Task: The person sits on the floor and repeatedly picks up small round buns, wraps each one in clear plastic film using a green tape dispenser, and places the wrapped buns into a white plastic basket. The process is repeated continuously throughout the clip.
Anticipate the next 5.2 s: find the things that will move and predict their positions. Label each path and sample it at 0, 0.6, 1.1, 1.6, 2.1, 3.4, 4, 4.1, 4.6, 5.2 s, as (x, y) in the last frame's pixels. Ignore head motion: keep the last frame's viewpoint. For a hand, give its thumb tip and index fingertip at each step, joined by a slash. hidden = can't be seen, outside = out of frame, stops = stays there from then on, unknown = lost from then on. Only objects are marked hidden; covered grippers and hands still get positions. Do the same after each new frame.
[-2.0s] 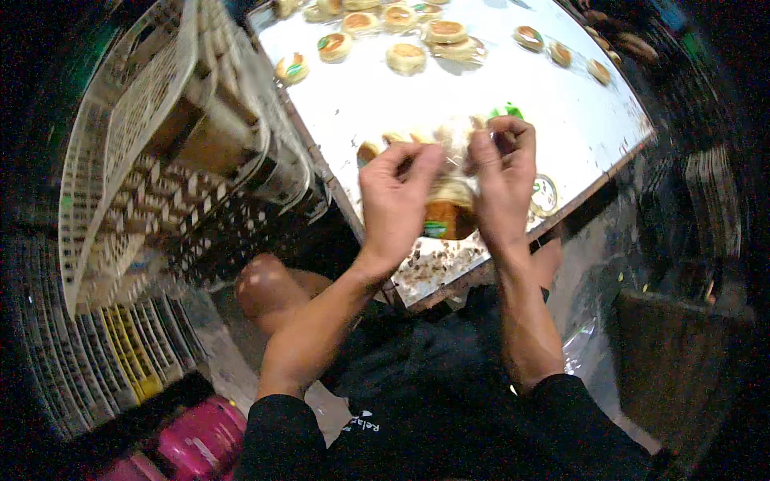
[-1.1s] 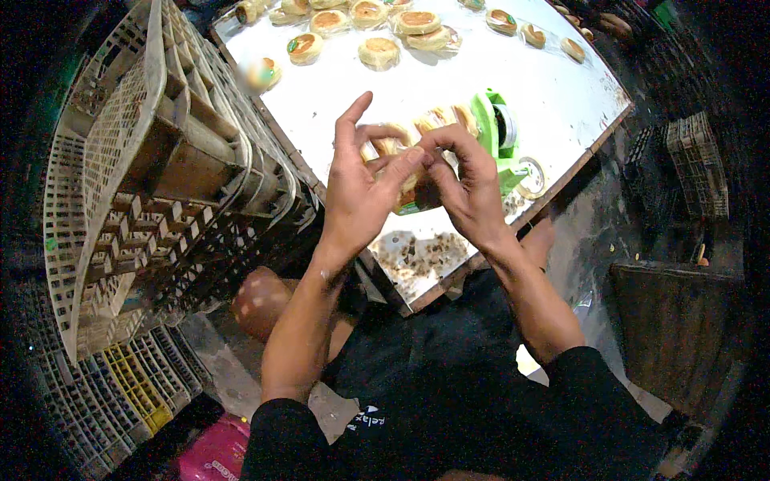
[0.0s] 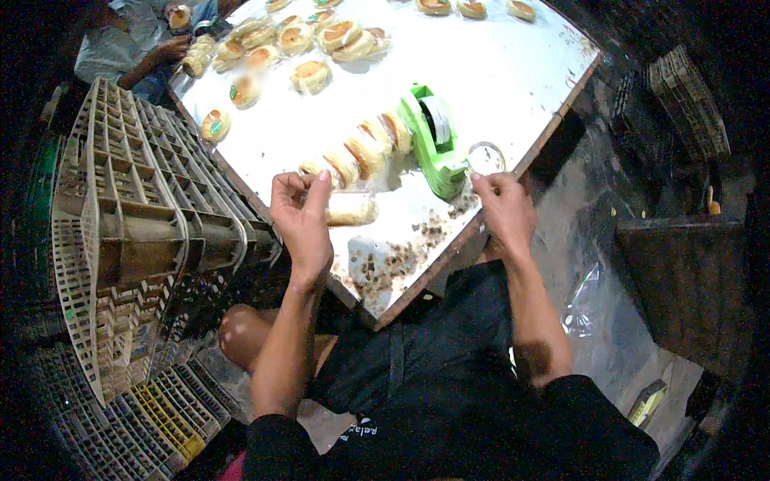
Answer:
round bun in clear wrapper: (348, 210) (344, 236) (297, 206) (288, 208) (279, 210) stops
round bun in clear wrapper: (310, 76) (310, 76) (314, 76) (332, 196) (382, 238) (349, 229) (353, 241) (350, 236) (346, 214) (371, 221)
left hand: (320, 177)/(304, 188) (299, 189)/(284, 189) (275, 177)/(254, 182) (253, 174)/(272, 168) (315, 181)/(333, 193) (305, 199)/(311, 195) (322, 203)/(280, 173) (329, 207)/(302, 184) (314, 195)/(295, 213) (342, 195)/(330, 212)
right hand: (461, 176)/(464, 186) (336, 209)/(334, 196) (304, 95)/(317, 83) (337, 197)/(343, 168) (402, 180)/(396, 173) (328, 238)/(329, 187) (350, 214)/(334, 196) (353, 211)/(341, 198) (438, 157)/(451, 148) (391, 204)/(391, 205)

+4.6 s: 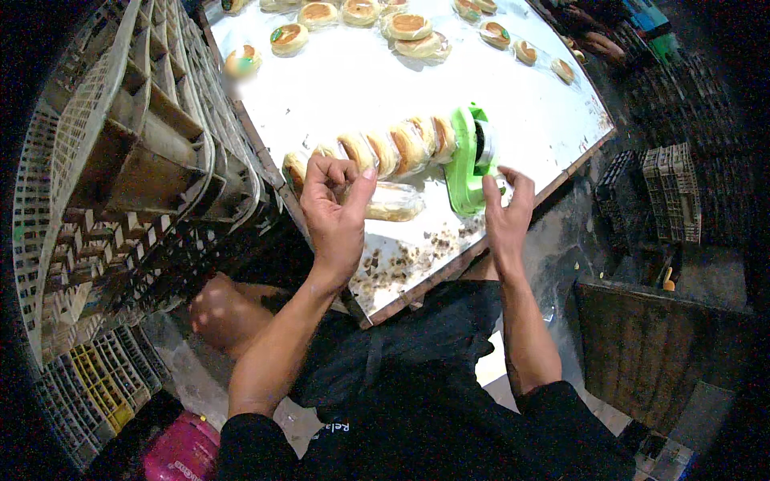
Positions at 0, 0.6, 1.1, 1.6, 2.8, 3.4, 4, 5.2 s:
round bun in clear wrapper: (390, 202) (407, 219) (353, 173) (304, 169) (302, 184) stops
round bun in clear wrapper: (417, 46) (417, 46) (417, 46) (417, 46) (423, 261) (399, 228) (384, 207) (413, 208)
left hand: (371, 171)/(344, 182) (383, 181)/(368, 193) (346, 168)/(319, 131) (326, 174)/(294, 136) (389, 171)/(394, 185) (373, 159)/(353, 142) (385, 171)/(378, 157) (386, 173)/(364, 178)
right hand: (482, 179)/(491, 174) (433, 207)/(429, 208) (382, 169)/(385, 149) (459, 42)/(464, 49) (487, 190)/(480, 185) (480, 159)/(471, 149) (395, 200)/(397, 172) (493, 175)/(494, 183)

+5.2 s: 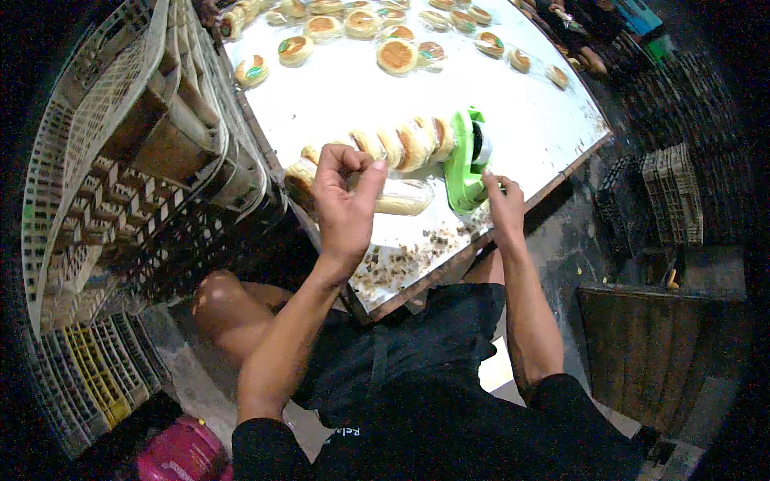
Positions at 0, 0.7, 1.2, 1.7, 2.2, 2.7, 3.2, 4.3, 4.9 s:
round bun in clear wrapper: (313, 161) (313, 161) (313, 161) (326, 174) (392, 217) outside (114, 77) hidden (117, 70)
round bun in clear wrapper: (302, 182) (302, 182) (302, 182) (311, 179) (378, 218) outside (104, 94) hidden (102, 90)
round bun in clear wrapper: (401, 197) (396, 215) (303, 197) (341, 207) (366, 215) outside (80, 119) hidden (89, 106)
round bun in clear wrapper: (396, 55) (396, 55) (396, 55) (396, 55) (396, 55) (396, 55) hidden (362, 107) (410, 199)
round bun in clear wrapper: (339, 159) (339, 159) (339, 159) (347, 172) (409, 218) outside (127, 63) hidden (131, 44)
left hand: (374, 166)/(355, 170) (394, 181)/(378, 187) (306, 186)/(294, 149) (328, 199)/(312, 149) (380, 243)/(380, 183) (357, 16)/outside (126, 94)/(121, 53) (372, 101)/(364, 107) (380, 144)/(385, 150)
right hand: (482, 171)/(486, 180) (409, 194)/(417, 172) (397, 148)/(396, 134) (366, 158)/(338, 140) (416, 241)/(409, 184) (430, 6)/outside (150, 62)/(129, 36) (385, 122)/(426, 87) (491, 149)/(481, 155)

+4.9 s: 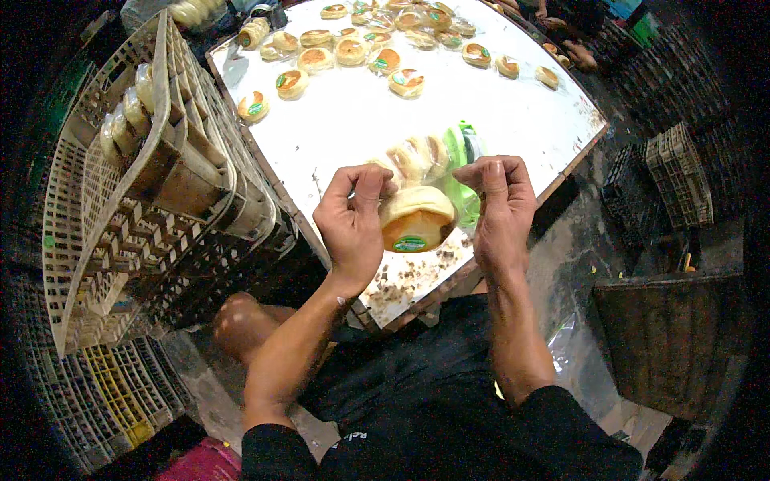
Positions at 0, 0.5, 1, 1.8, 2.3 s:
round bun in clear wrapper: (416, 219) (419, 236) (400, 236) (398, 219) (397, 218)
left hand: (377, 172)/(383, 177) (405, 177)/(402, 172) (383, 182)/(365, 151) (375, 184)/(364, 182) (374, 190)/(364, 194)
right hand: (481, 165)/(473, 171) (443, 160)/(444, 148) (396, 197)/(399, 173) (481, 186)/(492, 187) (424, 212)/(420, 219)

